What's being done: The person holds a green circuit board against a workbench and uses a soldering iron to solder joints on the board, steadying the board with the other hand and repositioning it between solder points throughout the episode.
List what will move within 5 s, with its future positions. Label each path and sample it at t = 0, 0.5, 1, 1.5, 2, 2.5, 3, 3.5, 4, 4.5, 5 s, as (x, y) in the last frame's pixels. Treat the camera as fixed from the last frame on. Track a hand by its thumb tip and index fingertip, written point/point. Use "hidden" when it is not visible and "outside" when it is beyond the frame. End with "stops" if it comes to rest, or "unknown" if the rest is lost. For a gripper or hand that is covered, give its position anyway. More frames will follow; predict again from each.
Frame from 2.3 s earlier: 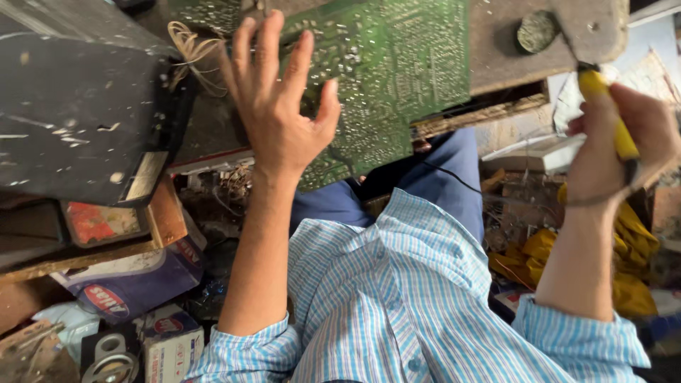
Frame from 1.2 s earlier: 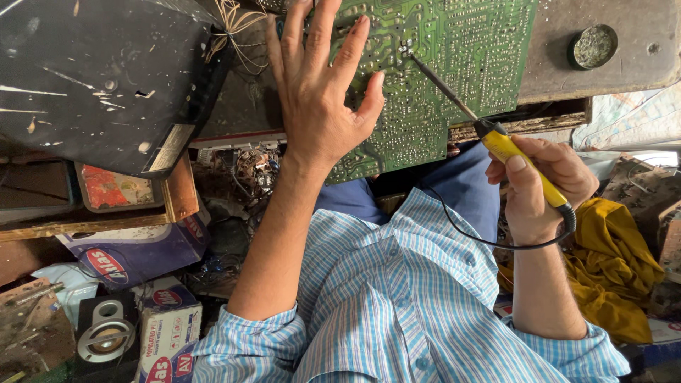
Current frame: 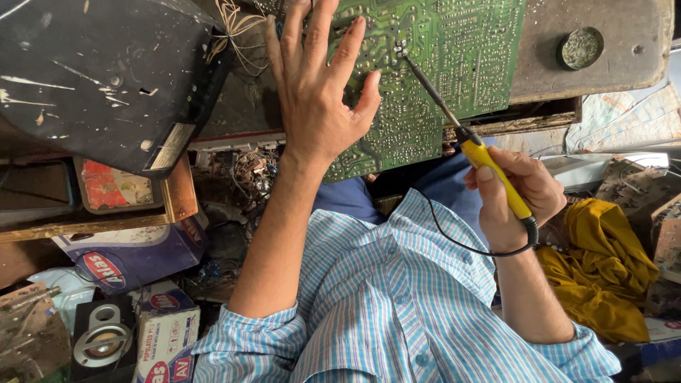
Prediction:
yellow soldering iron: (476, 152) (469, 153) (459, 157) (456, 158) (478, 150) (486, 142) (508, 143) (624, 117) (616, 119) (486, 130) (468, 140)
right hand: (486, 164)/(492, 156) (476, 164)/(489, 156) (465, 171)/(474, 160) (456, 174)/(466, 163) (496, 162)/(495, 158) (508, 157)/(503, 147) (526, 161)/(526, 154) (623, 135)/(629, 128) (634, 136)/(633, 126) (506, 142)/(505, 138) (479, 154)/(491, 144)

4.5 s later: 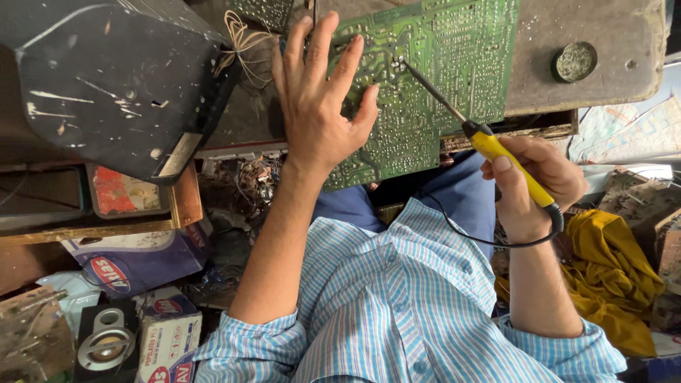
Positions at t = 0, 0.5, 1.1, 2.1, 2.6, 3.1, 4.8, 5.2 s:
yellow soldering iron: (484, 143) (467, 152) (460, 164) stops
left hand: (373, 87)/(360, 39) (375, 90)/(361, 42) (374, 98)/(363, 49) (374, 98)/(363, 50) (374, 98)/(348, 38) (375, 99)/(355, 44) (375, 96)/(375, 49) (374, 95)/(375, 50)
right hand: (504, 154)/(503, 150) (477, 166)/(489, 156) (470, 177)/(483, 165) (465, 179)/(480, 167) (464, 179)/(478, 166) (464, 179)/(479, 167) (473, 176)/(480, 167) (474, 174)/(481, 164)

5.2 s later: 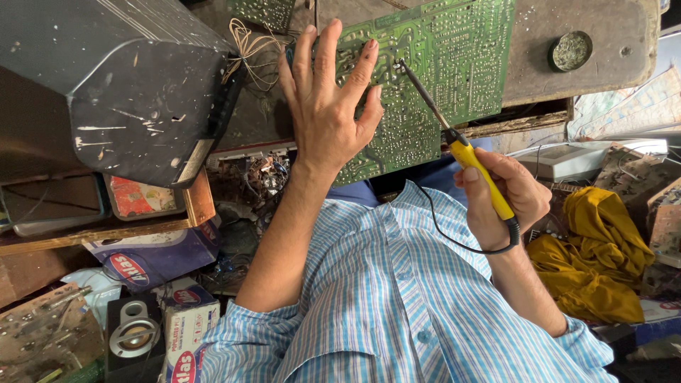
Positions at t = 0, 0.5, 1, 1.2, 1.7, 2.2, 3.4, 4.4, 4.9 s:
yellow soldering iron: (462, 152) (578, 137) (607, 112) (608, 110) (489, 154) (466, 148) stops
right hand: (474, 162)/(480, 152) (589, 155)/(601, 143) (617, 124)/(615, 123) (621, 117)/(618, 117) (507, 162)/(516, 155) (475, 159)/(486, 150) (476, 161)/(484, 150) (474, 161)/(480, 150) (474, 156)/(480, 147)

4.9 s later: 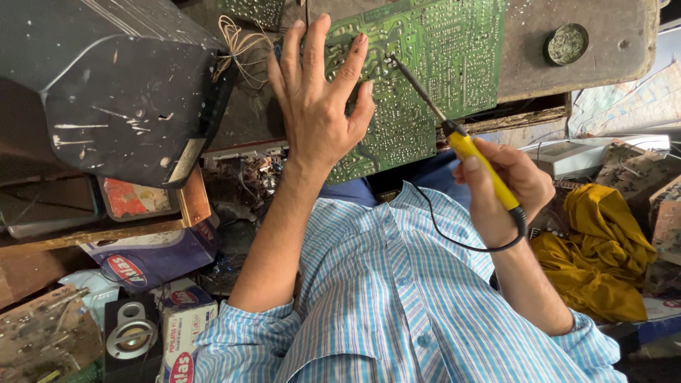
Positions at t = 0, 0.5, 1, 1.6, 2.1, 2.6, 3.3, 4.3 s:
yellow soldering iron: (461, 144) (610, 151) (601, 110) (474, 149) (461, 143) (460, 144) (459, 147) (543, 144)
right hand: (470, 154)/(476, 144) (594, 159)/(599, 144) (610, 116)/(609, 116) (488, 164)/(498, 153) (471, 156)/(480, 146) (469, 157)/(480, 145) (464, 161)/(475, 150) (559, 166)/(569, 157)

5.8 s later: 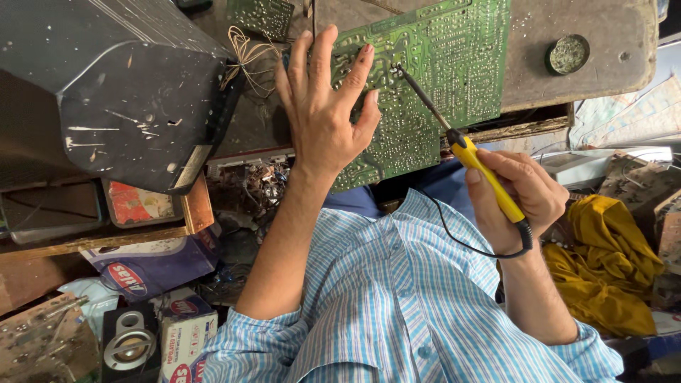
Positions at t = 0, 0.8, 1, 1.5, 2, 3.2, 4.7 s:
yellow soldering iron: (465, 151) (464, 152) (462, 151) (465, 152) (461, 152) (453, 153) (591, 111)
right hand: (473, 164)/(486, 152) (475, 163)/(483, 153) (474, 164)/(484, 152) (475, 164)/(484, 155) (472, 165)/(482, 152) (456, 173)/(463, 156) (610, 119)/(612, 114)

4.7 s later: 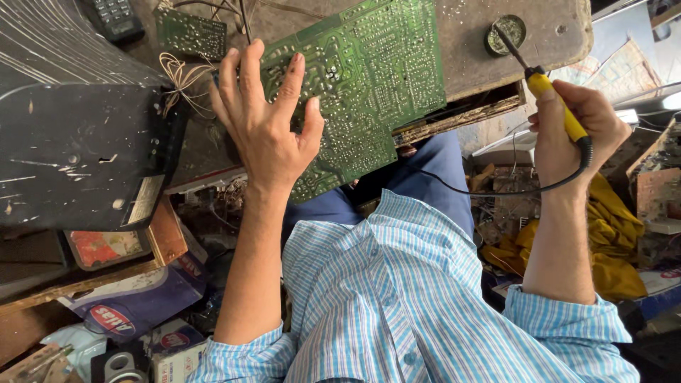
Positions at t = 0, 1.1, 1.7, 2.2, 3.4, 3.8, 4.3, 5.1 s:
yellow soldering iron: (541, 87) (415, 150) (435, 146) (436, 138) (437, 133) (433, 137) (561, 118) (438, 146)
left hand: (314, 99)/(301, 58) (322, 100)/(310, 57) (327, 106)/(314, 62) (327, 105)/(315, 62) (324, 103)/(312, 61) (324, 104)/(312, 62) (321, 98)/(309, 58) (324, 98)/(310, 54)
right hand: (559, 93)/(560, 87) (426, 161)/(434, 150) (453, 156)/(450, 143) (457, 144)/(447, 135) (454, 140)/(448, 129) (452, 140)/(444, 133) (555, 138)/(562, 126) (455, 154)/(458, 146)

